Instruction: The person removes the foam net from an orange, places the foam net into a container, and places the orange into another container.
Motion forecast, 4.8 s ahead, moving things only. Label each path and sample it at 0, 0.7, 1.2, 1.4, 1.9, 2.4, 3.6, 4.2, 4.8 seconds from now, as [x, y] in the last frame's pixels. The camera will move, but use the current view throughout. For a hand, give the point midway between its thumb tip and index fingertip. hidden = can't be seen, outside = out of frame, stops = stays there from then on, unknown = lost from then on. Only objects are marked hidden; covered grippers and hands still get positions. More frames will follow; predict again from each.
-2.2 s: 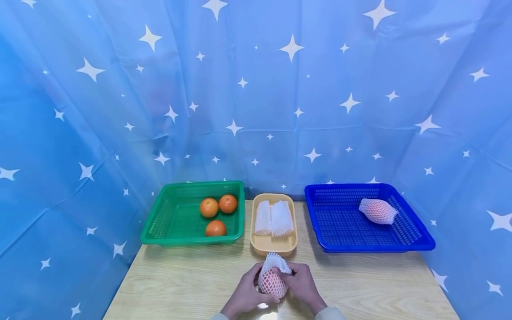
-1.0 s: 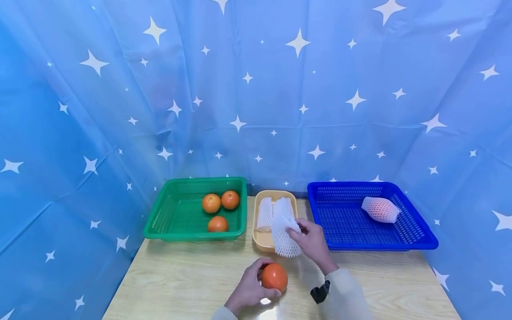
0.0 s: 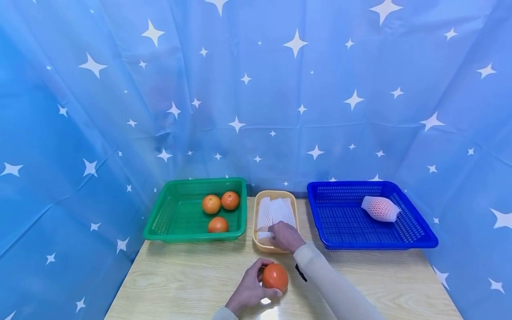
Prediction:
orange: [275, 278] [271, 273] [246, 239] [231, 224] [197, 202] [200, 217] [204, 219] stops
white foam net: [268, 236] [283, 236] stops
left hand: [284, 279] [280, 272] [253, 237] [238, 222] [205, 199] [206, 215] [210, 219] [209, 208] [220, 194]
right hand: [278, 239] [271, 227] [265, 213] [260, 213] [251, 219] stops

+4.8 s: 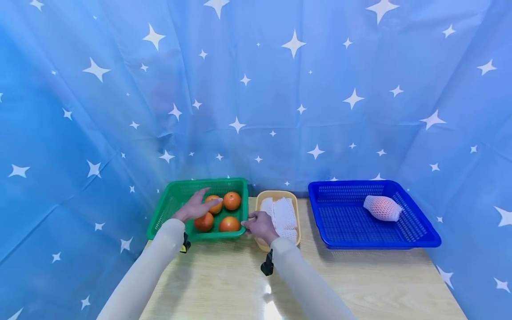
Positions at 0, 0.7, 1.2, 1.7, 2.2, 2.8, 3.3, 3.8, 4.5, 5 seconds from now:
orange: [383, 208] [383, 208] [383, 208] [383, 208] [382, 208] [381, 209] [378, 211] [369, 206] [338, 217] [304, 253]
white foam net: [383, 208] [383, 208] [383, 208] [383, 208] [377, 208] [375, 208] [374, 210] [367, 204] [338, 215] [304, 252]
left hand: [221, 194] [255, 198] [295, 214] [321, 228] [329, 228] [328, 228] [328, 228] [328, 230] [326, 242] [296, 264]
right hand: [251, 220] [280, 210] [317, 199] [349, 198] [378, 201] [384, 209] [380, 204] [372, 197] [344, 210] [308, 247]

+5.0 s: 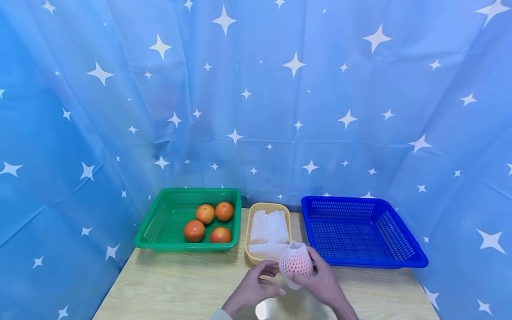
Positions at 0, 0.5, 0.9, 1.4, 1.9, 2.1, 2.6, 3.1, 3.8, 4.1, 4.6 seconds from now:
orange: [297, 265] [272, 293] [269, 299] [267, 301] [266, 301] [266, 302] [265, 299] [268, 299] [266, 301] [264, 293] [261, 294]
white foam net: [296, 264] [272, 291] [269, 297] [267, 298] [266, 298] [266, 298] [266, 297] [269, 298] [266, 297] [265, 291] [262, 291]
left hand: [288, 277] [279, 291] [276, 295] [277, 297] [276, 294] [275, 291] [269, 286] [274, 296] [274, 289] [268, 281] [268, 290]
right hand: [300, 260] [275, 287] [270, 290] [271, 292] [275, 291] [274, 288] [276, 287] [273, 289] [274, 283] [273, 282] [267, 286]

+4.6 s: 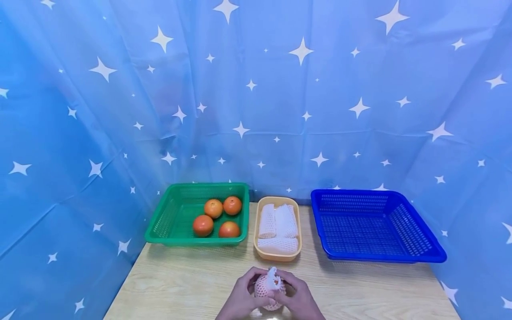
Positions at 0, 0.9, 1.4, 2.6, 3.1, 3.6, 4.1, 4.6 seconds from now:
white foam net: [270, 287] [276, 290] [277, 287] [279, 288] [281, 289] [282, 288] [287, 282] [287, 249]
left hand: [277, 286] [277, 276] [283, 289] [283, 287] [282, 290] [285, 289] [284, 288] [285, 292]
right hand: [276, 282] [283, 281] [284, 281] [283, 283] [284, 287] [289, 281] [298, 270] [296, 236]

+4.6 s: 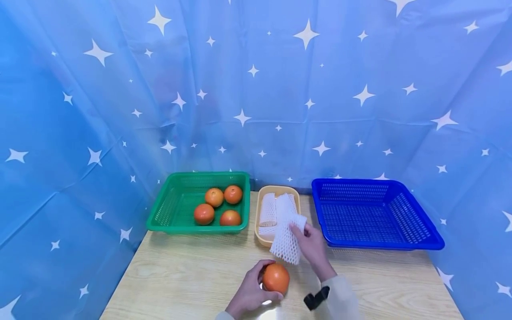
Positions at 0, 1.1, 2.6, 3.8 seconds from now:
orange: [275, 279] [276, 279] [226, 202] [192, 193]
white foam net: [288, 238] [276, 206] [281, 207] [281, 207]
left hand: [286, 279] [286, 279] [236, 202] [199, 189]
right hand: [297, 225] [283, 192] [256, 211] [251, 217]

